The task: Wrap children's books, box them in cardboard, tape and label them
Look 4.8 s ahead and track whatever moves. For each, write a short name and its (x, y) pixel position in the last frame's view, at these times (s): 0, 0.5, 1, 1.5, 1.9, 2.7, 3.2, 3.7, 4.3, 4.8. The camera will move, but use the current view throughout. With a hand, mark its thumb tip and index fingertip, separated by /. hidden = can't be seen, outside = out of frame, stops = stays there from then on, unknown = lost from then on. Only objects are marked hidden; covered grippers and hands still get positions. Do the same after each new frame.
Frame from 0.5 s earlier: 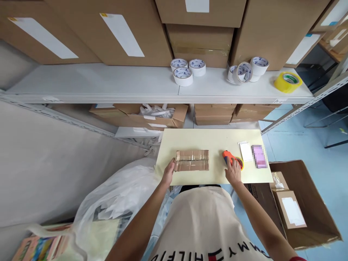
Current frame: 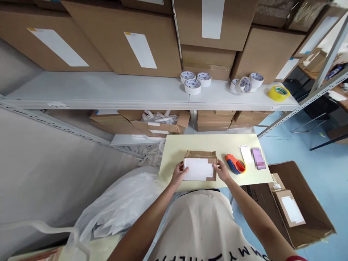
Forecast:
small cardboard box: (200, 166) (200, 163) (197, 159) (196, 159) (196, 159) (196, 161) (199, 161) stops
orange and blue tape dispenser: (235, 164) (235, 164) (236, 163) (234, 163) (235, 167) (220, 188) (218, 187) (220, 163) (221, 168) (218, 172)
left hand: (189, 167)/(186, 162) (189, 171)/(185, 167) (187, 164)/(178, 158) (222, 156)/(220, 150) (231, 157)/(227, 161) (210, 161)/(207, 163) (210, 163)/(214, 162) (206, 155)/(204, 149) (207, 146)/(204, 141) (199, 149)/(188, 142)
right hand: (213, 165)/(214, 158) (211, 172)/(214, 166) (228, 168)/(232, 162) (232, 170)/(232, 163) (240, 173)/(234, 169) (222, 186)/(217, 193) (221, 186)/(217, 193) (222, 162)/(220, 160) (225, 173)/(219, 162) (219, 177)/(218, 166)

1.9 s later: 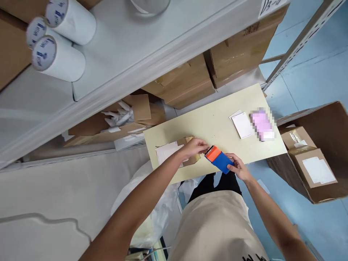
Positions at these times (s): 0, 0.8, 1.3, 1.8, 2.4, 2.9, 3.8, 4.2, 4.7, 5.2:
small cardboard box: (175, 153) (176, 155) (176, 157) (176, 156) (180, 153) (181, 152) (179, 148) (181, 148) (184, 146) (176, 146)
orange and blue tape dispenser: (219, 159) (207, 181) (206, 179) (204, 152) (208, 156) (206, 160) (202, 159) (203, 142) (216, 172) (203, 140)
left hand: (212, 147)/(209, 151) (196, 148)/(193, 151) (194, 153)/(201, 147) (186, 145)/(185, 136) (183, 134)/(180, 126) (174, 141)/(159, 135) (177, 146)/(168, 135) (183, 148)/(175, 129) (184, 145)/(173, 128) (185, 156)/(170, 139)
right hand: (226, 165)/(223, 156) (213, 176)/(210, 181) (212, 175)/(210, 179) (205, 151)/(207, 144) (214, 160)/(206, 146) (207, 167)/(208, 150) (205, 166)/(206, 149) (204, 146)/(199, 134) (220, 178)/(214, 160) (205, 144)/(201, 133)

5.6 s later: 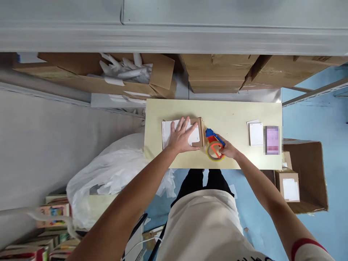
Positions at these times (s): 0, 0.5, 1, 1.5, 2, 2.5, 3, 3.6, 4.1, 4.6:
small cardboard box: (183, 134) (184, 132) (181, 134) (181, 134) (181, 134) (181, 134) (184, 134) (198, 153) (199, 147) (194, 152)
orange and blue tape dispenser: (215, 145) (198, 160) (199, 158) (197, 147) outside outside stops
left hand: (198, 149)/(196, 123) (199, 140)/(195, 120) (196, 180)/(194, 163) (197, 152)/(186, 140) outside (163, 105)/(157, 92) (172, 149)/(171, 142) (182, 153)/(178, 141) (197, 168)/(197, 152) (223, 159)/(224, 149)
right hand: (220, 153)/(216, 135) (203, 168)/(199, 153) (206, 176)/(203, 171) (210, 165)/(202, 162) (224, 20)/outside (220, 118)/(222, 102) (201, 153)/(204, 134) (208, 164)/(215, 147) (209, 163)/(209, 145) (248, 146)/(249, 132)

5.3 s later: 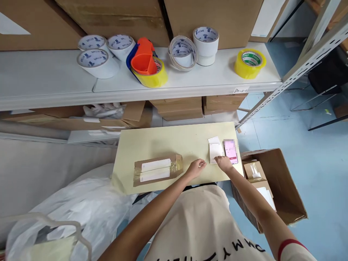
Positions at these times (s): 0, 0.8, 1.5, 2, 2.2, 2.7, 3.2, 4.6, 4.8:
white shipping label: (216, 152) (210, 155) (199, 147) (189, 158) (191, 159) (186, 155) (186, 166) (97, 246) (99, 242)
white label sheet: hidden (216, 150) (216, 158) (216, 154) (216, 153) (214, 151) (217, 155) stops
left hand: (207, 163)/(206, 164) (212, 159)/(209, 160) (195, 147)/(195, 146) (203, 156)/(203, 162) (202, 156)/(202, 163) (190, 143)/(189, 147) (177, 154)/(184, 154) (91, 252)/(113, 235) (98, 242)/(117, 229)
right hand: (219, 160)/(216, 161) (211, 166)/(212, 159) (210, 154)/(210, 154) (204, 158)/(203, 158) (205, 159)/(205, 161) (215, 156)/(212, 157) (189, 167)/(193, 154) (110, 241)/(111, 236) (109, 237)/(110, 234)

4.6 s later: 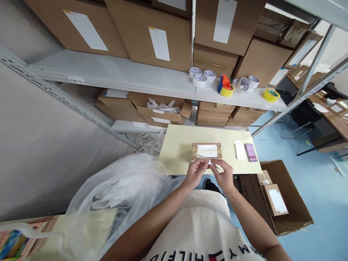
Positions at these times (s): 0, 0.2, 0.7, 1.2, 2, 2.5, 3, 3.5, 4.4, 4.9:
white shipping label: (210, 162) (209, 161) (207, 144) (207, 141) (193, 137) (183, 136) (199, 145) (207, 148) stops
label backing paper: hidden hidden hidden (186, 145) (161, 102) hidden hidden hidden hidden hidden
left hand: (209, 163)/(208, 165) (210, 161)/(209, 164) (212, 150)/(210, 156) (178, 144)/(176, 148) (160, 108)/(162, 106) (183, 149)/(186, 149) (190, 147)/(189, 152) (199, 152)/(198, 155) (197, 153)/(195, 153) (203, 154)/(204, 148)
right hand: (210, 165)/(210, 164) (210, 163)/(209, 163) (211, 152)/(210, 154) (217, 139)/(218, 144) (204, 145)/(204, 150) (191, 140)/(192, 146) (210, 151)/(210, 151) (215, 150)/(214, 152) (212, 152)/(211, 152) (210, 155)/(211, 147)

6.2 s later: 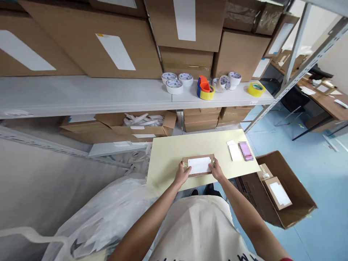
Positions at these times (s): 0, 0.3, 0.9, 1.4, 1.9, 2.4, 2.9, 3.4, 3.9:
small cardboard box: (198, 165) (207, 169) (264, 176) (304, 169) (304, 169) hidden hidden hidden hidden
white shipping label: (199, 165) (208, 171) (264, 181) (307, 169) (307, 169) hidden hidden hidden hidden
left hand: (190, 165)/(184, 159) (200, 168)/(194, 160) (250, 172)/(246, 163) (290, 166)/(286, 155) (256, 165)/(250, 162) (197, 182)/(196, 180) (179, 226)/(174, 224) outside unknown
right hand: (209, 163)/(213, 157) (216, 172)/(223, 166) (271, 190)/(275, 188) (299, 183)/(307, 182) (266, 167)/(264, 162) (211, 174)/(208, 173) (184, 193)/(185, 190) outside outside

